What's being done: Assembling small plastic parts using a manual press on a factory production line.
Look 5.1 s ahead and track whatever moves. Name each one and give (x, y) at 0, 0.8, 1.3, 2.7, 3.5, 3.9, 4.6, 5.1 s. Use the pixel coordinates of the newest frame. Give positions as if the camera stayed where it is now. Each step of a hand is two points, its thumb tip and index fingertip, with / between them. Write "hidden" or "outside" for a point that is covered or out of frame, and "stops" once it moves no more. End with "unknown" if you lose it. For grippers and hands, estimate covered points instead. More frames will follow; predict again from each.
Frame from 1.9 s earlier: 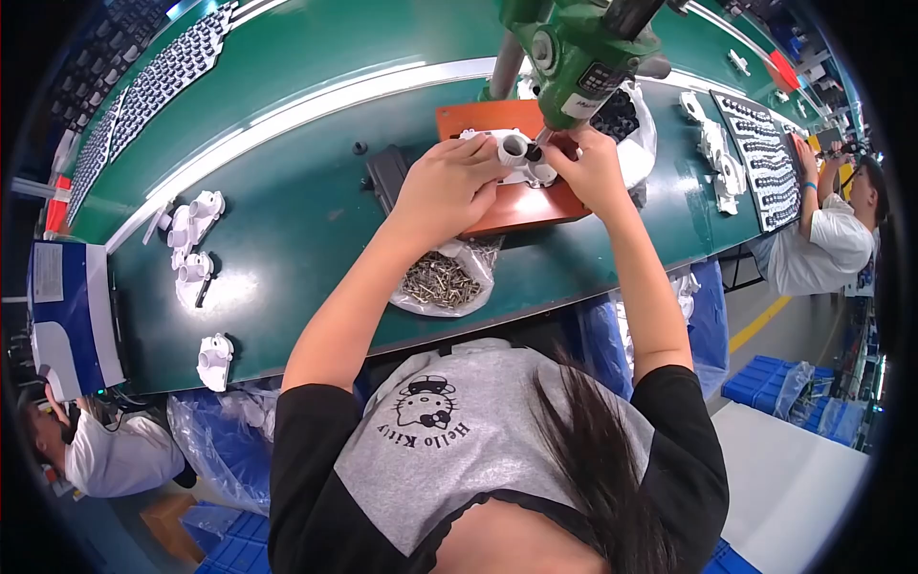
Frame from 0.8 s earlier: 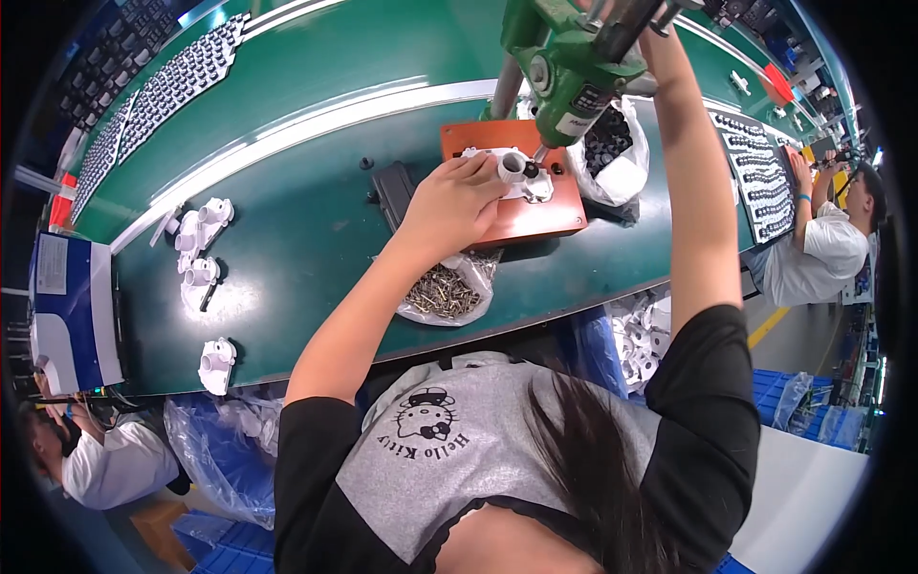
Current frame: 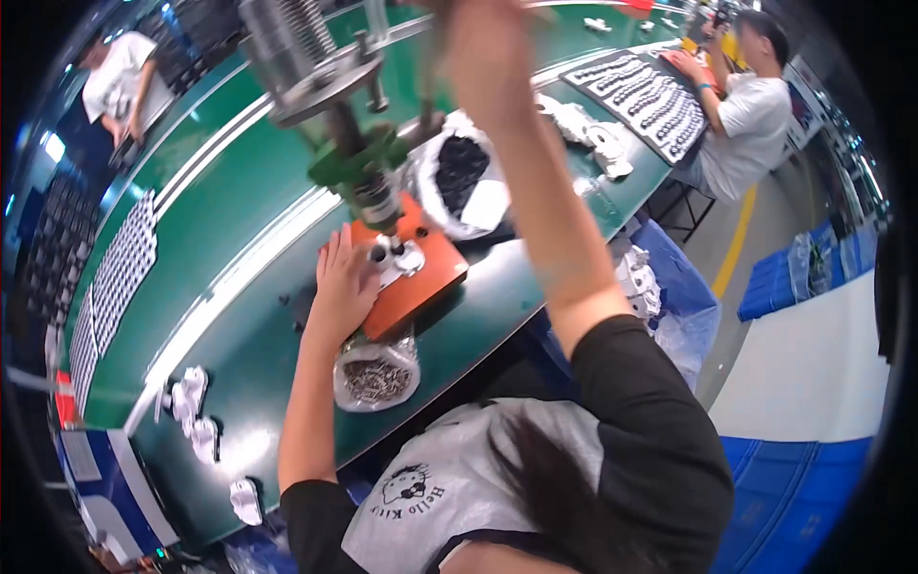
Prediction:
press lever with red knob: (427, 79) (377, 61) stops
white plastic assembly with black bushing: (387, 260) (411, 89) stops
white plastic housing with tube socket: (247, 501) (247, 501) (247, 501) (343, 324) (343, 282) (358, 287) (353, 305) (354, 300)
white plastic plate with pegs: hidden (614, 151) (593, 137) (389, 309) (386, 282) (401, 290) (401, 304) (400, 302)
left hand: (368, 268)/(361, 241) (270, 278)/(248, 254) (236, 445)/(210, 443) (344, 316)/(350, 300) (395, 314)/(367, 288) (386, 318)/(380, 299) (384, 324)/(370, 312) (387, 322)/(380, 305)
right hand: (458, 22)/(438, 26) (592, 163)/(596, 153) (594, 135)/(591, 131) (384, 269)/(356, 267) (392, 241)/(384, 233) (400, 246)/(389, 239) (394, 263)/(381, 259) (398, 259)/(387, 249)

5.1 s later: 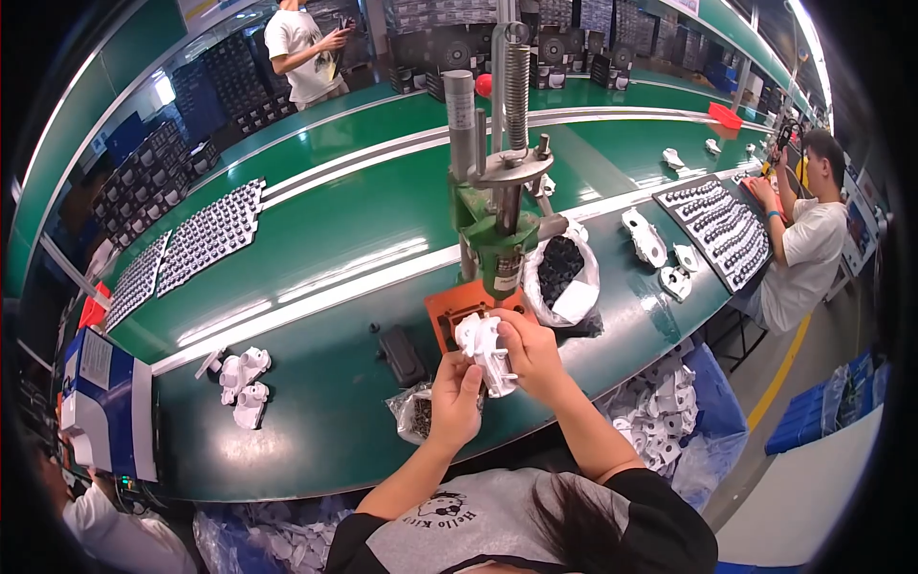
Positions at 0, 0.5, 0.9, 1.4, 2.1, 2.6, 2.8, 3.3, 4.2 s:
white plastic housing with tube socket: (473, 342) (473, 342) (482, 316) (481, 326) (471, 322) stops
white plastic plate with pegs: (493, 357) (491, 346) (501, 322) (503, 333) (492, 334) (498, 327) stops
small black bushing: hidden hidden hidden (564, 258) (492, 314) stops
small metal pin: hidden hidden hidden hidden hidden hidden hidden (427, 414) (504, 306)
left hand: (479, 370)/(475, 356) (466, 370)/(463, 358) (480, 339)/(481, 327) (482, 353)/(483, 339) (472, 351)/(478, 336) (458, 340)/(469, 333) (459, 337)/(469, 333) (460, 338)/(470, 325) (477, 343)/(477, 327)
right hand: (504, 323)/(494, 313) (550, 300)/(540, 289) (561, 275)/(559, 271) (566, 265)/(561, 252) (503, 320)/(502, 317) (489, 362)/(487, 356) (439, 425)/(431, 415) (440, 421)/(433, 414) (506, 307)/(510, 296)

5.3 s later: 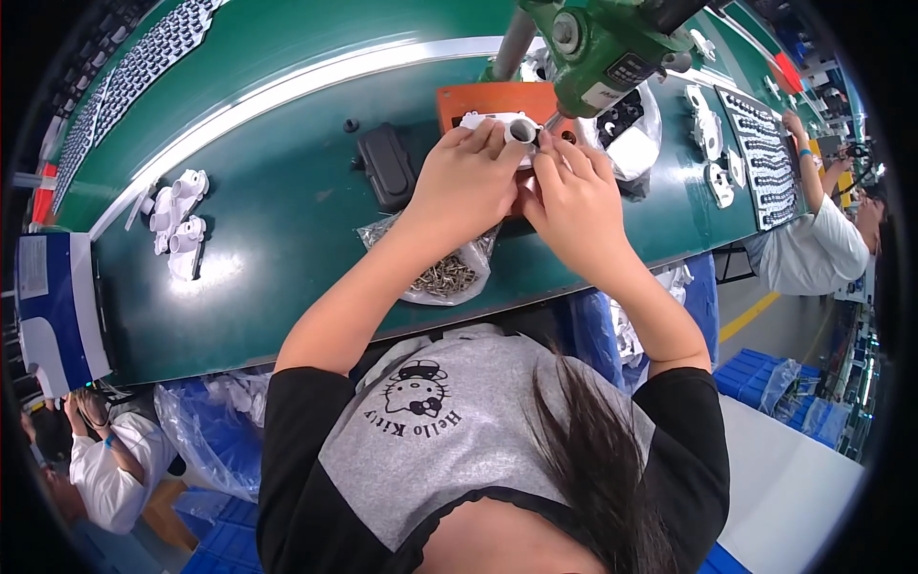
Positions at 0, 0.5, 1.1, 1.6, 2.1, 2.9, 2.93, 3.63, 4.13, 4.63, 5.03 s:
press lever with red knob: hidden hidden (709, 170) (731, 176) outside stops
white plastic housing with tube socket: (516, 139) (522, 140) (519, 137) (521, 145) (476, 124) outside outside outside outside outside hidden
white plastic plate with pegs: hidden (550, 160) (546, 154) (543, 164) (475, 163) (431, 12) (431, 12) (431, 12) (431, 12) (431, 12) hidden
white plastic housing with tube socket: (165, 217) (165, 217) (165, 217) (165, 217) (165, 217) (165, 217) (165, 217) (145, 217) (468, 262) (495, 254) (543, 159)
white plastic plate with pegs: (719, 184) (719, 184) (719, 184) (719, 184) (719, 184) (711, 180) (710, 181) (656, 209) (543, 254) (519, 254) (547, 204)
small black bushing: (541, 139) (541, 139) (541, 139) (541, 139) (482, 88) hidden hidden hidden hidden hidden hidden
left hand: (504, 171)/(509, 145) (510, 169)/(512, 148) (495, 170)/(503, 147) (484, 159)/(488, 110) (475, 134)/(462, 73) (271, 123)/(242, 98) (248, 135)/(216, 112) (148, 212)/(143, 211) (439, 223)/(451, 210) (483, 221)/(486, 204) (523, 257)/(477, 190)
right hand: (532, 185)/(542, 159) outside (754, 358)/(729, 332) (785, 341)/(782, 285) (701, 132)/(708, 119) (698, 182)/(714, 176) (699, 186)/(713, 180) (648, 228)/(667, 193) (534, 305)/(554, 181) (491, 285)/(510, 199) (517, 229)/(523, 167)

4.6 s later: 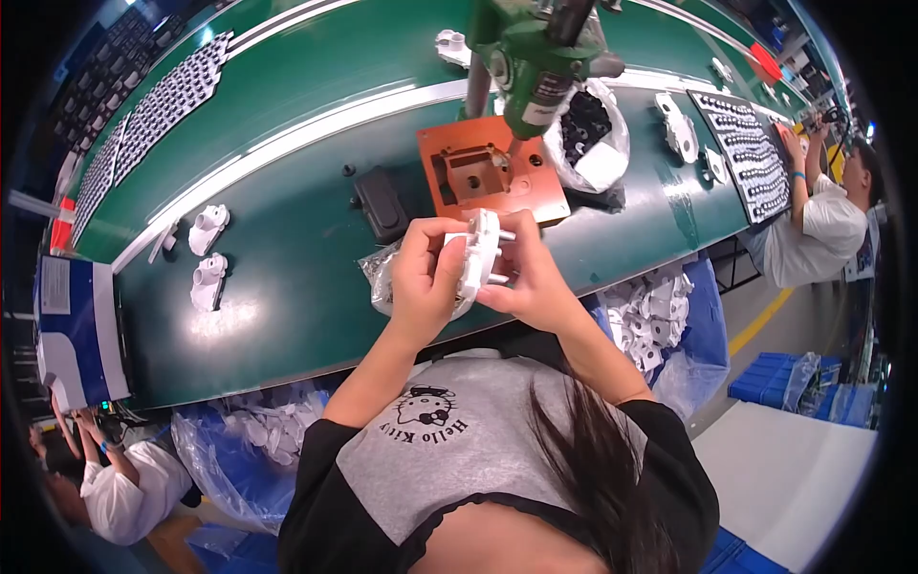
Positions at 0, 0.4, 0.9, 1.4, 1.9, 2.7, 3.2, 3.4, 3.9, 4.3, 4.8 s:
white plastic housing with tube socket: (462, 258) (499, 173) (500, 175) (506, 162) (486, 166) (482, 163) (478, 167) (473, 171) (481, 174) stops
white plastic plate with pegs: (485, 258) (515, 211) (509, 196) (531, 170) (515, 180) (507, 181) (495, 187) (498, 186) (509, 185) stops
small black bushing: hidden hidden hidden hidden (553, 138) (512, 161) stops
left hand: (456, 236)/(460, 223) (496, 266)/(449, 211) (464, 220)/(456, 203) (487, 189)/(491, 176) (482, 199)/(487, 179) (505, 222)/(494, 187) (493, 209)/(494, 181) (471, 180)/(476, 175) stops
right hand: (471, 293)/(484, 219) (489, 241)/(494, 189) (579, 131)/(576, 132) (561, 112)/(565, 111) (555, 136)/(556, 132) (524, 162)/(531, 159) (519, 184)/(520, 173) (515, 201)/(514, 192) (434, 289)/(431, 282) (432, 289)/(433, 282) (435, 288)/(440, 277)

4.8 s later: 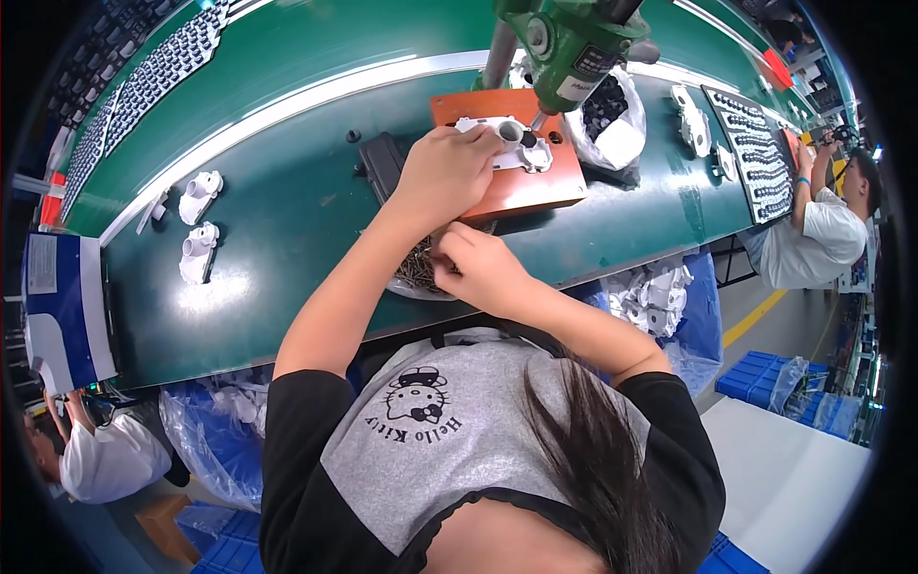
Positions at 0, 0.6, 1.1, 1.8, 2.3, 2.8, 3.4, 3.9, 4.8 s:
press lever with red knob: hidden hidden hidden hidden hidden hidden (736, 44) outside outside
white plastic housing with tube socket: (506, 141) (504, 138) (498, 133) (499, 124) (508, 121) (520, 120) (553, 123) (511, 83) (517, 12)
white plastic plate with pegs: (534, 156) (532, 156) (528, 154) (520, 150) (533, 150) (534, 148) (544, 150) (480, 112) (487, 45)
white plastic plate with pegs: hidden hidden hidden hidden hidden hidden hidden (697, 128) (711, 163)
small metal pin: (435, 257) (539, 134) (532, 131) (529, 133) hidden hidden hidden hidden hidden
left hand: (490, 156)/(492, 148) (495, 163)/(500, 148) (492, 161)/(499, 148) (487, 166)/(494, 150) (500, 176)/(506, 158) (498, 184)/(511, 158) (486, 151)/(488, 115) (422, 93)/(423, 89) (195, 245)/(189, 239)
right hand: (441, 265)/(446, 253) (544, 129)/(545, 119) (538, 135)/(538, 125) (537, 169)/(531, 142) (669, 10)/outside unknown

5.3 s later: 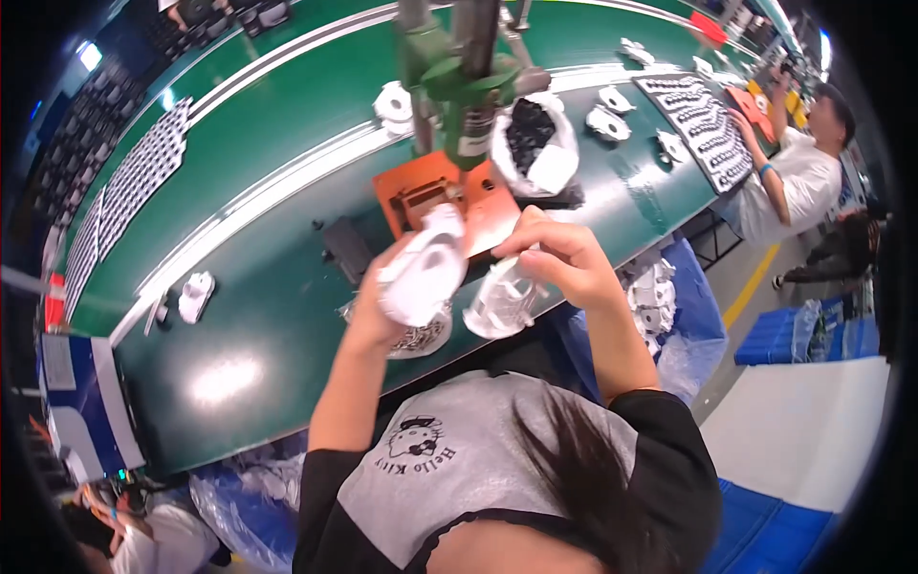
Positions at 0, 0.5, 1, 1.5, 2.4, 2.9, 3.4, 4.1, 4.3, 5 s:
white plastic housing with tube socket: (425, 268) (445, 275) (456, 266) (467, 263) (488, 232) (481, 198) (491, 207) (486, 217) (479, 218) (472, 233)
white plastic plate with pegs: (505, 297) (470, 293) (473, 289) (465, 289) (469, 265) (460, 236) (466, 252) (466, 262) (463, 264) (485, 258)
left hand: (415, 253)/(429, 240) (432, 252)/(448, 248) (435, 246)/(440, 244) (427, 249)/(439, 255) (440, 255)/(434, 237) (448, 237)/(426, 223) (432, 256)/(437, 239) (439, 261)/(446, 255) (440, 260)/(443, 255) (465, 264)/(463, 259)
right hand: (521, 254)/(502, 242) (468, 236)/(464, 219) (469, 232)/(464, 239) (460, 216)/(467, 231) (475, 193)/(466, 202) (468, 180)/(462, 172) (461, 219)/(454, 175) (455, 233)/(460, 193) (454, 233)/(457, 191) (479, 231)/(479, 185)

